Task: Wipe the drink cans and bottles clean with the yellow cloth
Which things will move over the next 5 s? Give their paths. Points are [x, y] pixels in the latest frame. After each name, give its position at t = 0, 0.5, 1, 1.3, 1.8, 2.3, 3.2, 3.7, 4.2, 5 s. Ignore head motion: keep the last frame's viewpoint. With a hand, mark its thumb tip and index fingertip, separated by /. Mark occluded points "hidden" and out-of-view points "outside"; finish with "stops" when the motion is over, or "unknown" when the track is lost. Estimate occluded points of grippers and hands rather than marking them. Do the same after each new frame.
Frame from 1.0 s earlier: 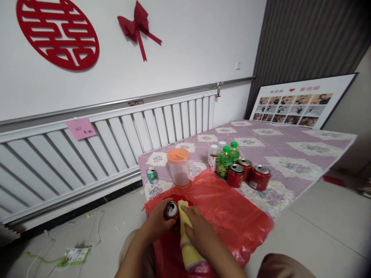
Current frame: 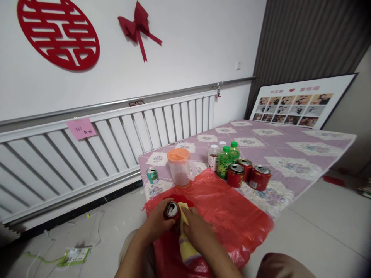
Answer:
yellow cloth: [186, 238] [185, 238] [184, 238] [184, 234] [185, 230] [186, 246] [185, 237] [185, 236] [186, 237] [187, 238]
left hand: [171, 223]/[175, 200] [173, 220]/[174, 197] [173, 215]/[167, 201] [172, 217]/[170, 201] [172, 220]/[174, 202] [172, 218]/[173, 202] [168, 218]/[172, 199] [175, 213]/[169, 196] [172, 220]/[176, 201] [173, 218]/[174, 200]
right hand: [188, 223]/[181, 208] [184, 216]/[180, 212] [185, 220]/[180, 212] [186, 222]/[180, 202] [184, 214]/[175, 203] [188, 230]/[181, 214] [187, 221]/[180, 211] [186, 220]/[180, 209] unknown

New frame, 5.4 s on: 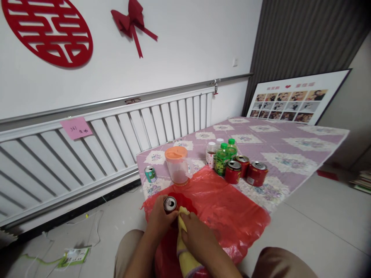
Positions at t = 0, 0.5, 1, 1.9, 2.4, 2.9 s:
yellow cloth: [185, 247] [183, 250] [186, 248] [215, 221] [212, 224] [209, 222]
right hand: [186, 229]/[179, 215] [186, 237]/[174, 223] [195, 251]/[178, 225] [219, 210]/[215, 196] [210, 212]/[202, 198] [209, 216]/[204, 201]

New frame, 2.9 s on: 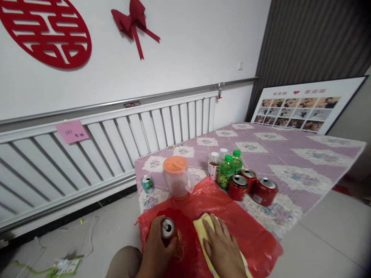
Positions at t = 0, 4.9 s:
red drink can: [167, 231] [266, 186]
yellow cloth: [210, 247] [200, 223]
left hand: [170, 237]/[166, 218] [141, 208]/[137, 200]

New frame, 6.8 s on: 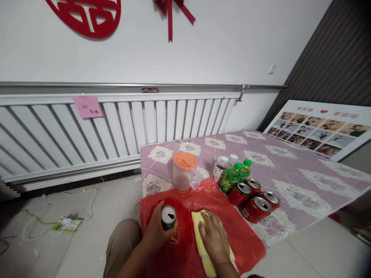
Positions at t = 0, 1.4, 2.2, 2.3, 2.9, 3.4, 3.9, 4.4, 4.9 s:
clear pitcher with orange lid: [184, 171] [187, 175] [201, 199] [198, 201] [196, 206] [193, 207] [189, 207] stops
right hand: [203, 222]/[201, 213] [203, 165]/[203, 175] [216, 184]/[223, 193] [213, 185]/[223, 195] [201, 189]/[210, 197] [196, 192]/[206, 199] [190, 193]/[201, 198] [188, 194]/[200, 200] [187, 195]/[198, 200]

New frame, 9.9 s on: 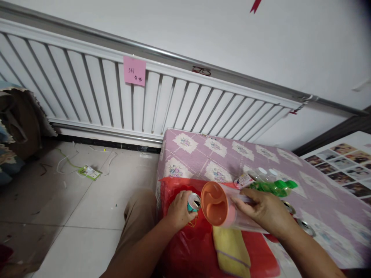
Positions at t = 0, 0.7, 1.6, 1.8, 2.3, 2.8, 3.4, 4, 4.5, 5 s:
yellow cloth: [231, 251] [231, 251] [231, 251] [231, 251] [231, 251] [231, 251] [231, 251] [231, 251] [231, 251] [232, 235]
clear pitcher with orange lid: [230, 208] [230, 208] [230, 208] [230, 208] [230, 207] [229, 207] [232, 205] [224, 186] [219, 175] [219, 175]
right hand: [233, 197]/[245, 207] [232, 196]/[244, 206] [233, 197]/[244, 206] [232, 198]/[244, 206] [232, 198]/[244, 207] [230, 197]/[244, 206] [243, 190]/[250, 202] unknown

